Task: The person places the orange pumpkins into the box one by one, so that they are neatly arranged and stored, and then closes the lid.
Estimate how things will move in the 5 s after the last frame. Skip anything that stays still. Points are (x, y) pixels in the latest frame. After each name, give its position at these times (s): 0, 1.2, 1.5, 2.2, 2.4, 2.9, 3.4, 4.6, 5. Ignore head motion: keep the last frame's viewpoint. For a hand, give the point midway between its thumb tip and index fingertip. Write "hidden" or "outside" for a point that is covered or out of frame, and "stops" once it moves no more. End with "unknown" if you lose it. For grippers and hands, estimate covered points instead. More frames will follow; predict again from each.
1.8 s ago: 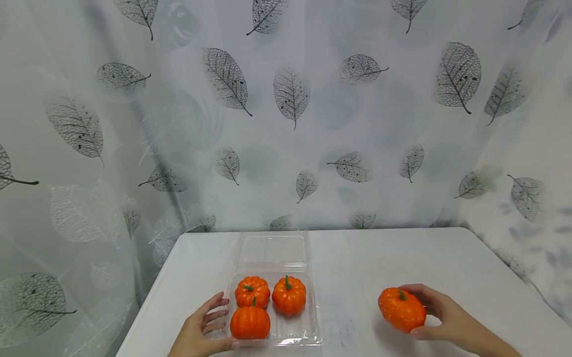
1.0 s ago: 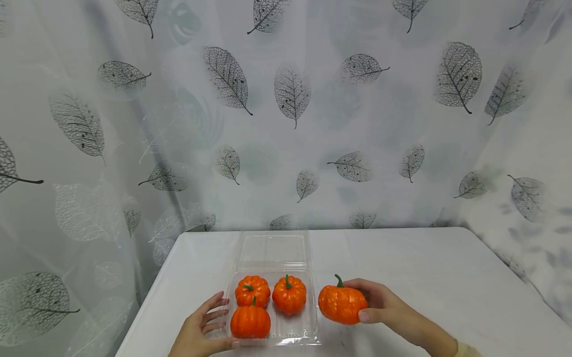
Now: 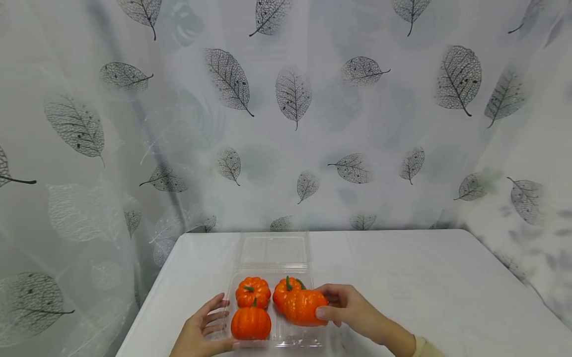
small orange pumpkin: (306, 307) (292, 322) stops
right hand: (314, 303) (300, 322) stops

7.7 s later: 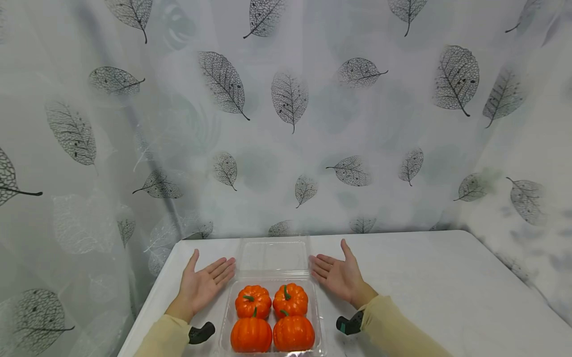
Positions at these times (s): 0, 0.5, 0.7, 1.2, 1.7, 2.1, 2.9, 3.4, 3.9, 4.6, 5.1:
clear plastic clamshell box: (273, 299) (272, 298) (272, 293) (274, 291) (273, 298) (272, 310) (271, 318) stops
left hand: (214, 254) (215, 250) (214, 246) (211, 241) (208, 237) (211, 260) (217, 298) (219, 314) (219, 323) (219, 338) (220, 340)
right hand: (333, 249) (333, 242) (333, 238) (337, 232) (337, 233) (330, 263) (325, 303) (326, 304) (328, 319) (325, 333) (323, 340)

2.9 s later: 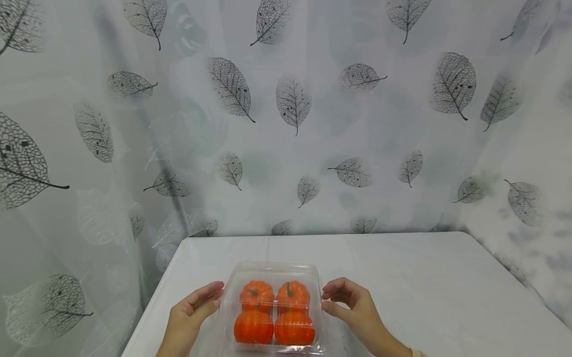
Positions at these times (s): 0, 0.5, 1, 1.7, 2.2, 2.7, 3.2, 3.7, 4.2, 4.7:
left hand: (223, 290) (224, 306) (224, 314) (224, 329) (224, 331) (226, 331) (226, 333) (227, 336) stops
right hand: (325, 296) (326, 297) (327, 312) (325, 326) (323, 332) (323, 333) (324, 332) (324, 335) (323, 334) (321, 346)

